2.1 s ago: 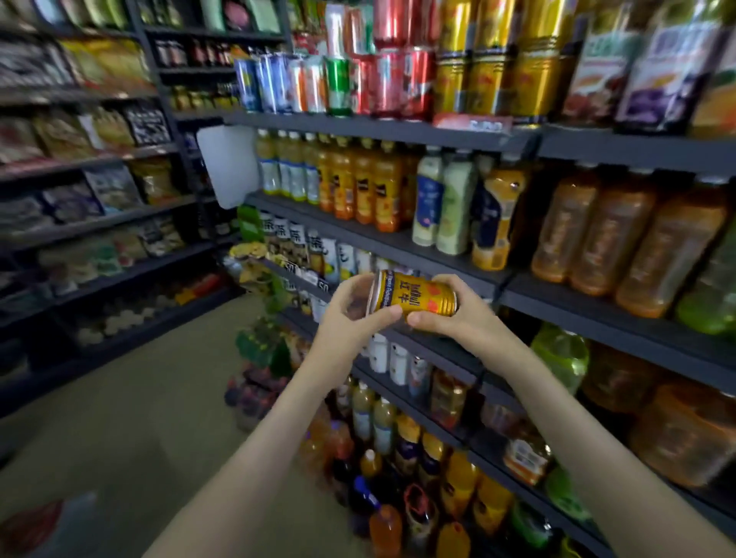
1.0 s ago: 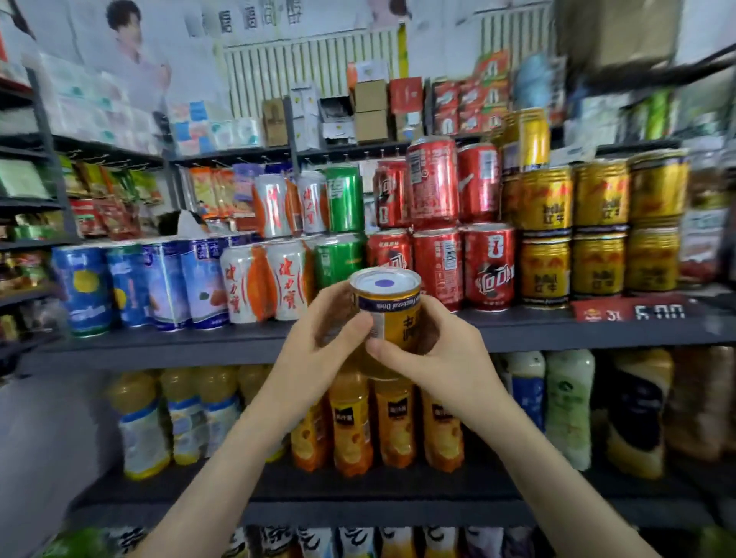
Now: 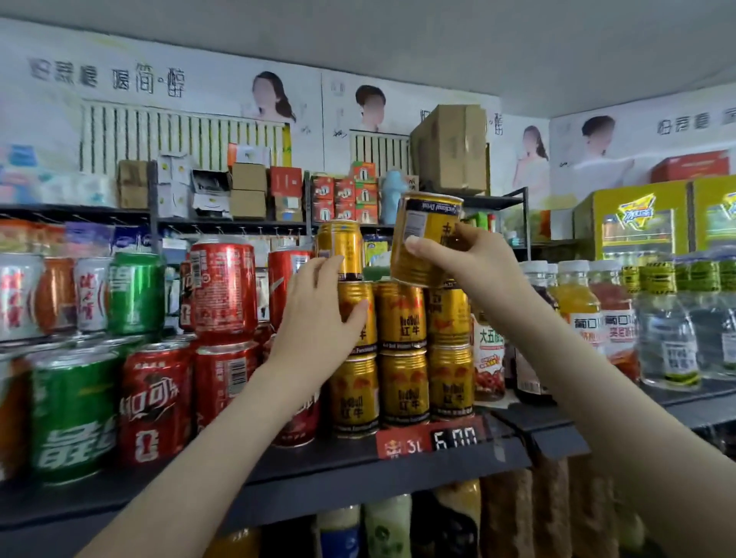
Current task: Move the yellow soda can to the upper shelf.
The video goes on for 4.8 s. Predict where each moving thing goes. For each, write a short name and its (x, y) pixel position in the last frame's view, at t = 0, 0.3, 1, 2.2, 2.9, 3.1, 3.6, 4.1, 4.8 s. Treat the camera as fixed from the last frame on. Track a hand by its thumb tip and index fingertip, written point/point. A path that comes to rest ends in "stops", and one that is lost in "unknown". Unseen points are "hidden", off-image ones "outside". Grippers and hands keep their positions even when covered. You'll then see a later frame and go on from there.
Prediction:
yellow Red Bull can: (424, 239) (396, 240) (401, 242) (398, 242) (384, 232) (363, 227) (350, 240) stops
left hand: (367, 293)/(343, 245) (369, 277)/(342, 228) (369, 279)/(356, 255) (371, 298)/(354, 276) (362, 286)/(339, 260) (360, 286)/(339, 262) (359, 285)/(339, 263) (358, 287)/(338, 264) (353, 340)/(346, 293)
right hand: (409, 244)/(419, 241) (374, 240)/(395, 247) (381, 243)/(399, 249) (370, 274)/(407, 259) (362, 247)/(377, 245) (342, 243)/(358, 237) (325, 262)/(351, 257) (327, 275)/(365, 229) (372, 327)/(374, 283)

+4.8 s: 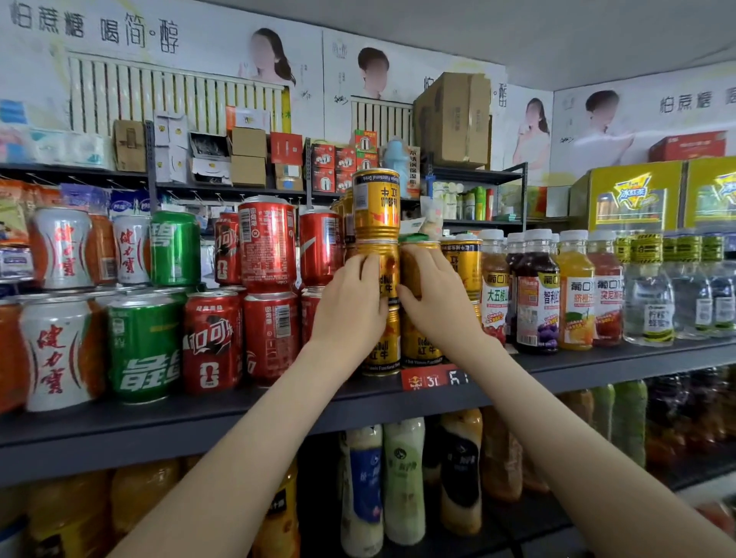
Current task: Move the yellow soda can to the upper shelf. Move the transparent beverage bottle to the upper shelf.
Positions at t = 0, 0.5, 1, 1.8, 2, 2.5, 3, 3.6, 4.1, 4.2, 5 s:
left hand: (384, 291)/(378, 250) (440, 395)/(437, 353) (671, 514)/(642, 467) outside outside outside outside outside outside outside outside
right hand: (400, 281)/(402, 242) (475, 378)/(472, 343) (695, 515)/(672, 476) outside outside outside outside outside outside outside outside

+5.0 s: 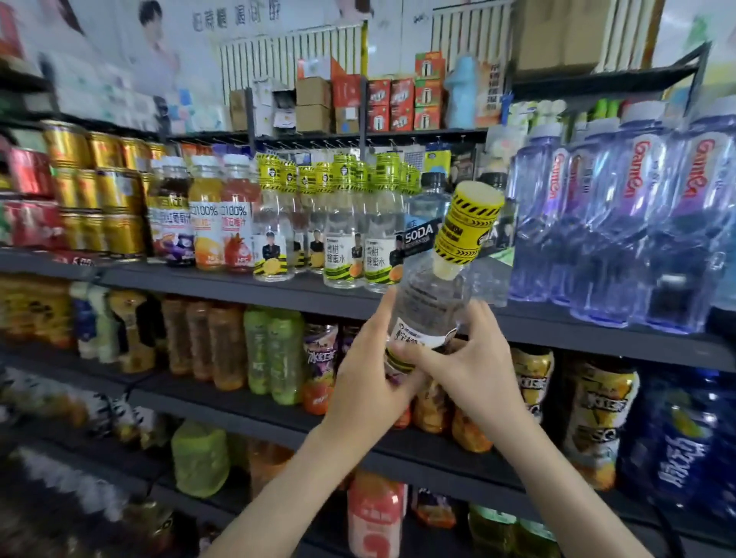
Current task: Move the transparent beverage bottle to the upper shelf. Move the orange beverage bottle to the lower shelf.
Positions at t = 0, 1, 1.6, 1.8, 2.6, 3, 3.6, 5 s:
transparent bottle with yellow-striped neck: (435, 288) (295, 225) (294, 221) (292, 221) (298, 245) stops
left hand: (434, 358)/(395, 280) (274, 259)/(249, 210) (279, 260)/(251, 208) (272, 259)/(245, 204) (256, 277)/(242, 238) (260, 392)/(263, 357) (125, 516)/(135, 489) outside/(222, 519)
right hand: (392, 348)/(425, 304) (273, 262)/(317, 224) (280, 268)/(302, 216) (280, 268)/(300, 213) (285, 285)/(308, 265) (265, 392)/(284, 369) (154, 508)/(174, 479) outside/(247, 540)

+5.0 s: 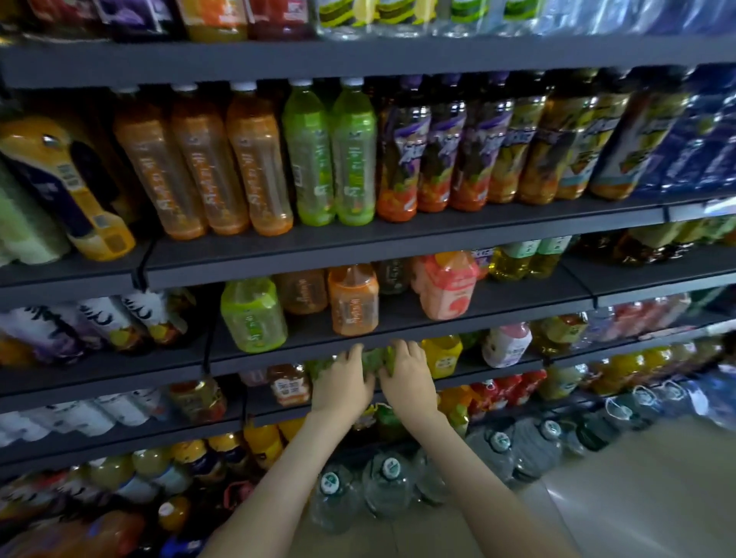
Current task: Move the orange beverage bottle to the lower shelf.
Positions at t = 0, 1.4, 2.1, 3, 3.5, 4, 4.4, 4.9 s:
orange tea bottle with white cap: (289, 384) (289, 384) (289, 384) (289, 384) (289, 384) (291, 370) (277, 414) (395, 425)
left hand: (370, 366)/(359, 338) (597, 330)/(580, 313) (684, 366)/(654, 350) (499, 494)/(466, 474) (304, 443)/(283, 428) (249, 428)/(235, 411) (247, 450)/(237, 425) (371, 445)/(367, 420)
right hand: (382, 361)/(391, 339) (632, 321)/(631, 310) (710, 358)/(700, 345) (534, 448)/(522, 418) (332, 422)/(345, 386) (266, 385)/(310, 374) (258, 439)/(299, 405) (371, 451)/(420, 413)

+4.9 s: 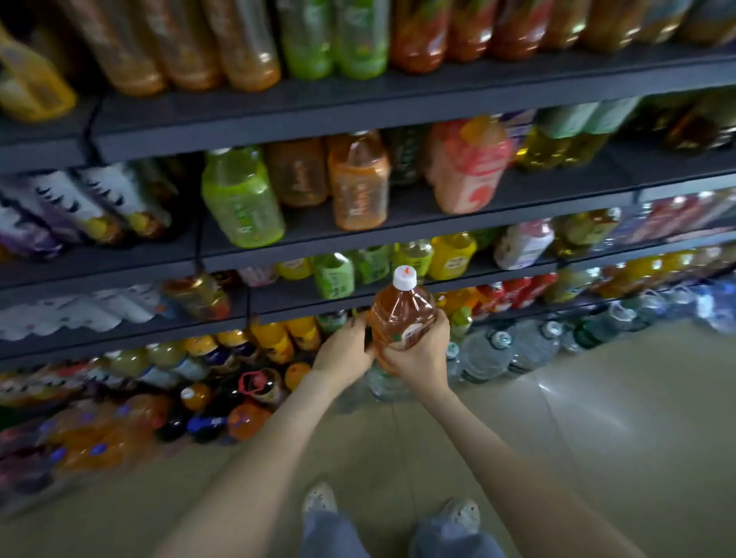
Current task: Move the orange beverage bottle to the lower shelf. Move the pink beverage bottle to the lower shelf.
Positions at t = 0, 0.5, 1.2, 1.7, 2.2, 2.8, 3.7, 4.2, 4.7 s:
orange tea bottle with white cap: (403, 322) (661, 315) outside outside outside outside (734, 194) (728, 191) (723, 203)
left hand: (377, 341)/(372, 317) (632, 332)/(622, 306) outside outside (726, 220)/outside (714, 209)/(728, 183) (718, 211)/(729, 185) (711, 216)/(726, 188) (713, 229)/(721, 193)
right hand: (377, 346)/(429, 310) (638, 329)/(692, 308) outside outside outside outside (728, 206)/outside (714, 214)/outside (723, 218)/outside

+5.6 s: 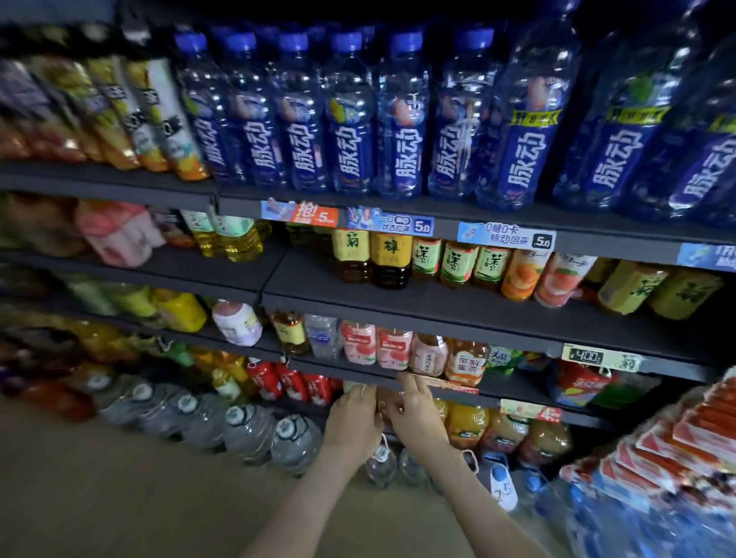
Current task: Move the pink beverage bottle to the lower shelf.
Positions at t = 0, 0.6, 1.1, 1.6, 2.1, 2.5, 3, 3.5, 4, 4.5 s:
pink drink bottle with white label: (237, 322) (237, 322) (237, 322) (237, 322) (242, 320) (163, 348) (47, 331) (75, 330) (95, 333) (59, 323)
yellow honey pomelo drink bottle: (179, 309) (179, 309) (179, 309) (179, 309) (179, 309) (179, 309) (179, 309) (184, 306) (208, 294) (162, 318)
left hand: (375, 408)/(376, 378) (153, 409)/(154, 381) (100, 373)/(105, 352) (149, 340)/(156, 324) (177, 344)/(181, 325) (127, 370)/(138, 335) (25, 347)/(22, 321) (50, 337)/(65, 324) (72, 347)/(92, 331) (42, 339)/(55, 321)
right hand: (393, 401)/(395, 371) (175, 396)/(199, 373) (147, 363)/(176, 349) (193, 334)/(233, 332) (215, 316)/(250, 317) (126, 346)/(170, 334) outside/(57, 309) (130, 321)/(154, 316) (160, 304)/(188, 303) (97, 329)/(140, 321)

